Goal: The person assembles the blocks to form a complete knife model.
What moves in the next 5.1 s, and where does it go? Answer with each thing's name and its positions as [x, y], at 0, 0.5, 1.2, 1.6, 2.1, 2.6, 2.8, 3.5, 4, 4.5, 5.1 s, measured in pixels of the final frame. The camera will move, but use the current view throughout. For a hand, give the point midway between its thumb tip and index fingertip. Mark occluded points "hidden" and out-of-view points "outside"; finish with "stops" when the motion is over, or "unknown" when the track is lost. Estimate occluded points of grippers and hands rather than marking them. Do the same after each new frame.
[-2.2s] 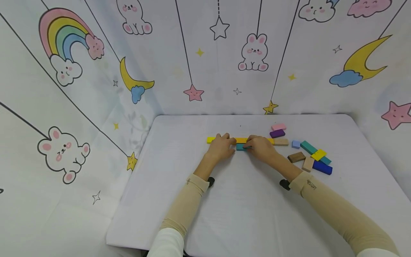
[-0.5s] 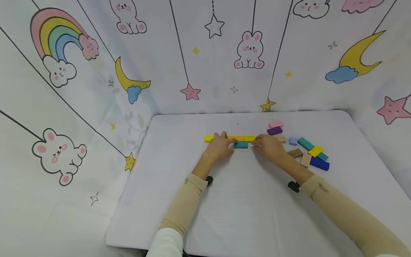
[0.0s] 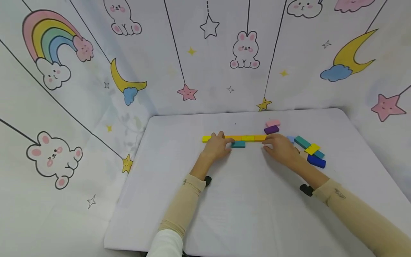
brown block: [291, 152] [291, 152] [291, 152] [291, 153] [289, 152] [285, 151] [281, 151] [274, 149] [267, 148] [264, 147] [260, 146]
right hand: [265, 146] [278, 149] [292, 155] [294, 155] [292, 154] [288, 154] [285, 153] [278, 151] [271, 149] [267, 148] [263, 147]

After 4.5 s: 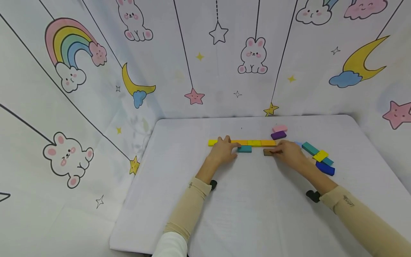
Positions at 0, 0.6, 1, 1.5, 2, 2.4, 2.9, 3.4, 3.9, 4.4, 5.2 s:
brown block: [271, 152] [267, 151] [264, 150] [260, 149] stops
right hand: [274, 153] [270, 152] [267, 151] [264, 150] [263, 150] [262, 150] [261, 150] [263, 151] [272, 152] [285, 154] [307, 160]

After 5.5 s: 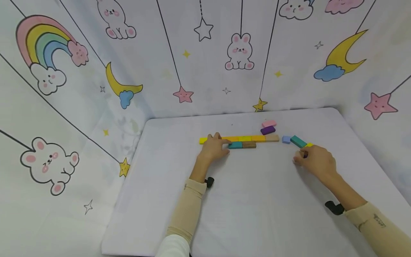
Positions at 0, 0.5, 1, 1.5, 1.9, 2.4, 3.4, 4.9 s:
light tan wooden block: [299, 156] [298, 156] [296, 155] [289, 154] [284, 155] [279, 154] [270, 147] [263, 145]
right hand: [299, 157] [299, 159] [297, 161] [292, 158] [288, 158] [283, 156] [272, 148] [265, 145]

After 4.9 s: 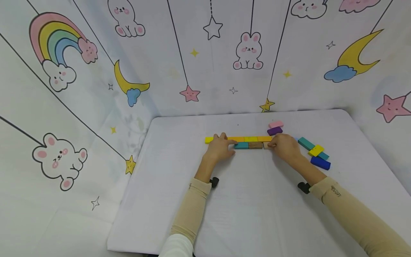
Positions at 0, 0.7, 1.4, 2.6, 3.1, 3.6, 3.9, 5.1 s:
small light blue cube: hidden hidden hidden [293, 141] [293, 142] [291, 144] [290, 146] [282, 146]
right hand: [272, 146] [271, 145] [276, 145] [298, 142] [297, 143] [295, 146] [294, 147] [286, 147]

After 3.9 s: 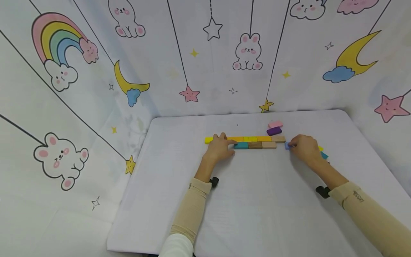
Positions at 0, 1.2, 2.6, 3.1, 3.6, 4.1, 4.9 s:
small light blue cube: [289, 146] [281, 146] stops
right hand: [293, 147] [285, 147] [283, 146] [291, 148] [302, 155] [314, 162] [323, 165]

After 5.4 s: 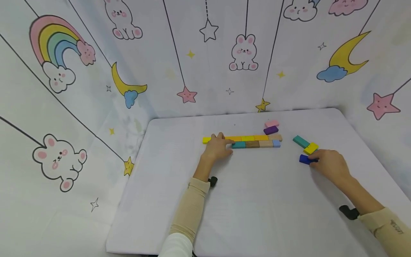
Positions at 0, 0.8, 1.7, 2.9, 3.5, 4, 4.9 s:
dark blue block: [309, 161] [293, 161] [277, 159] [261, 156] [251, 154] [246, 154] [239, 151]
right hand: [312, 162] [297, 163] [280, 160] [264, 158] [254, 155] [249, 155] [242, 152]

